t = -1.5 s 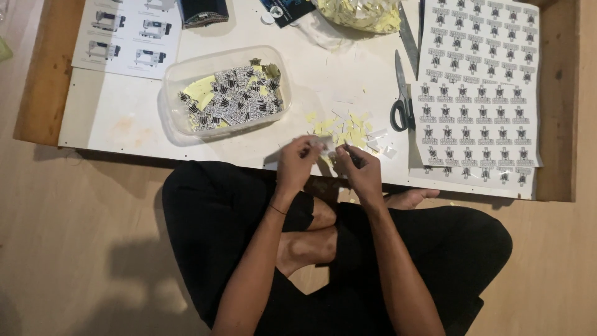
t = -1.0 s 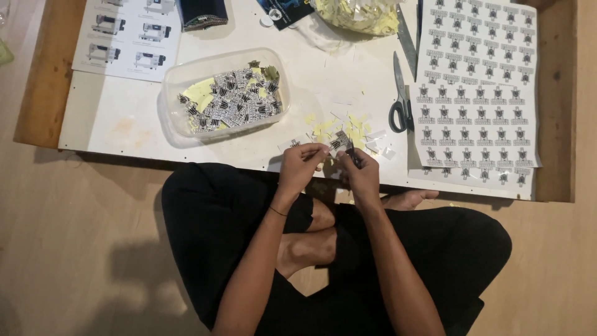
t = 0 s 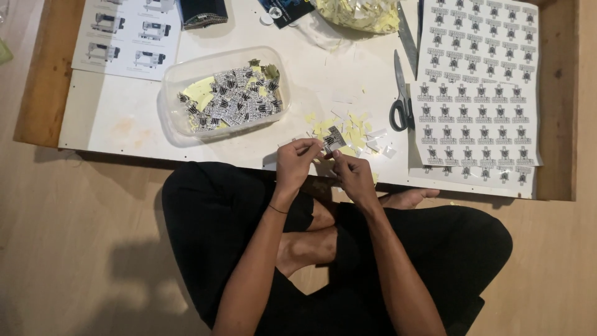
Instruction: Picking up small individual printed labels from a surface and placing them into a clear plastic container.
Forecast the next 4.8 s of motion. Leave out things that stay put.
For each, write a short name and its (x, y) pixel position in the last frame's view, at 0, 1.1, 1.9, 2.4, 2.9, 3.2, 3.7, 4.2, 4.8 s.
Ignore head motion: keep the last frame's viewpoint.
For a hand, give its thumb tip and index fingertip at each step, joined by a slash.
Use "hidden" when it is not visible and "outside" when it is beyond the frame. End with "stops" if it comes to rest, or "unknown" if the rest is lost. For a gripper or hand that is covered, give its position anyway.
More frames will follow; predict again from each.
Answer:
small printed logo label: (333, 140) (344, 137) (340, 139) (328, 140) (320, 136) (322, 137) (324, 139) (324, 139) (320, 144)
small black thread snips: (330, 156) (360, 154) (356, 154) (340, 154) (333, 151) stops
left hand: (318, 143)/(322, 142) (331, 143)/(332, 141) (322, 148)/(325, 141) (327, 145)/(322, 138) (319, 142)/(312, 136) stops
right hand: (332, 149)/(335, 179) (344, 146)/(344, 151) (342, 148)/(342, 152) (352, 143)/(336, 153) (339, 149)/(326, 162) (336, 146)/(327, 167) (336, 147)/(331, 174) (336, 149)/(331, 172) (335, 148)/(338, 181)

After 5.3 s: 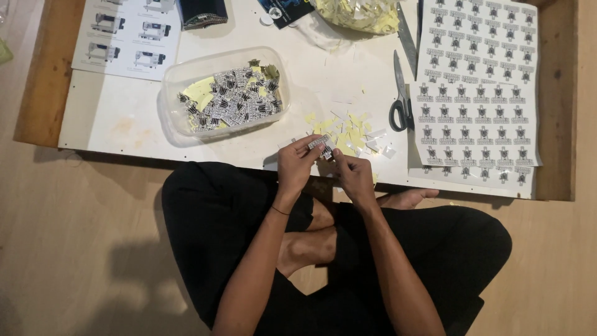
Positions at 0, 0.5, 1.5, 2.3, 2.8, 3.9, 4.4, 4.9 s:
small printed logo label: (322, 147) (322, 146) (324, 148) (329, 143) (323, 137) (327, 140) (331, 141) (335, 140)
small black thread snips: (332, 156) (332, 156) (334, 154) (351, 154) (328, 153) (331, 153) (355, 156) (358, 155)
right hand: (334, 149)/(342, 181) (333, 148)/(341, 181) (333, 149)/(338, 180) (338, 151)/(336, 152) (333, 152)/(323, 166) (332, 147)/(331, 178) (340, 150)/(342, 148) (345, 148)/(346, 147)

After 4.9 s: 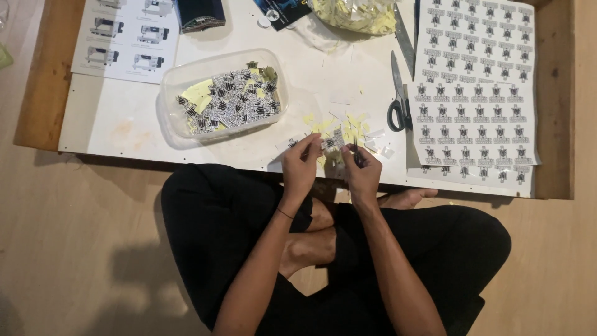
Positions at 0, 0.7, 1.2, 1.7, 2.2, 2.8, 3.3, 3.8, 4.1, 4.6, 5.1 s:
small printed logo label: (334, 140) (326, 151) (322, 156) (324, 156) (326, 157) (324, 153) (327, 155) (329, 154) (333, 157) (327, 159) (321, 145)
small black thread snips: (357, 155) (338, 146) (331, 148) (331, 148) (331, 149) (329, 148) (328, 146) (329, 145) (338, 145) (347, 153) (345, 143)
left hand: (318, 141)/(318, 133) (327, 146)/(323, 139) (322, 142)/(321, 134) (324, 143)/(320, 134) (324, 143)/(320, 134) (320, 141)/(316, 138) (323, 143)/(318, 140) (327, 146)/(321, 142) (333, 149)/(329, 143) (327, 144)/(323, 142) (326, 144)/(316, 144)
right hand: (344, 148)/(345, 147) (344, 144)/(330, 146) (338, 150)/(329, 165) (338, 152)/(327, 150) (336, 150)/(325, 148) (336, 150)/(326, 145) (337, 152)/(328, 143) (337, 150)/(326, 144) (341, 148)/(334, 140) (333, 152)/(333, 151) (349, 144)/(335, 147)

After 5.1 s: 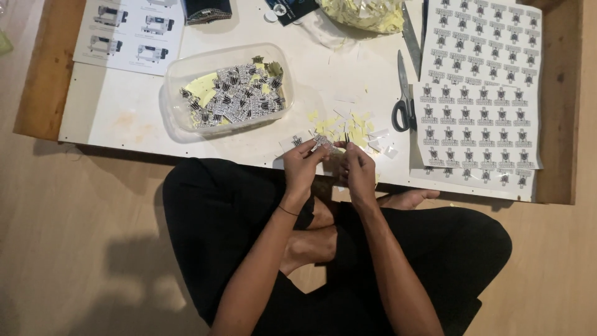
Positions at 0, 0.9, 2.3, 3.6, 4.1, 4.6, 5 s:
small printed logo label: (323, 144) (320, 140) (327, 143) (329, 153) (330, 164) (320, 145) (310, 143)
small black thread snips: (347, 143) (334, 148) (347, 149) (335, 146) (348, 152) (347, 154) (333, 150)
left hand: (328, 143)/(317, 143) (322, 141)/(317, 137) (327, 140)/(328, 145) (333, 146)/(331, 147) (335, 154)/(333, 151) (335, 148)/(321, 143) (321, 144)/(316, 139)
right hand: (352, 143)/(337, 146) (341, 149)/(328, 155) (334, 152)/(334, 154) (341, 152)/(335, 142) (336, 152)/(336, 146) (336, 154)/(334, 153) (342, 149)/(329, 152)

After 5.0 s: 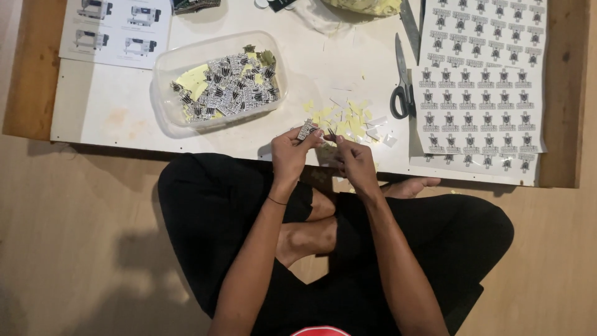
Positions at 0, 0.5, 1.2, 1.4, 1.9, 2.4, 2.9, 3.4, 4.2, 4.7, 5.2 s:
small printed logo label: (308, 131) (310, 133) (326, 146) (332, 146) (344, 144) (341, 134) (340, 134) (330, 122) stops
small black thread snips: (331, 137) (329, 141) (342, 145) (347, 145) (364, 136) (356, 140) (360, 140) (334, 135) (326, 143) stops
left hand: (319, 132)/(314, 126) (319, 134)/(314, 131) (328, 135)/(324, 132) (333, 135)/(329, 133) (336, 148)/(334, 145) (331, 139)/(330, 138) (332, 143)/(332, 140) (322, 131)/(322, 128) stops
right hand: (341, 136)/(327, 140) (331, 139)/(339, 169) (327, 147)/(330, 142) (334, 141)/(335, 140) (349, 133)/(349, 136) (340, 140)/(340, 143) (345, 137)/(345, 140) (346, 136)/(331, 137) (331, 144)/(317, 142) stops

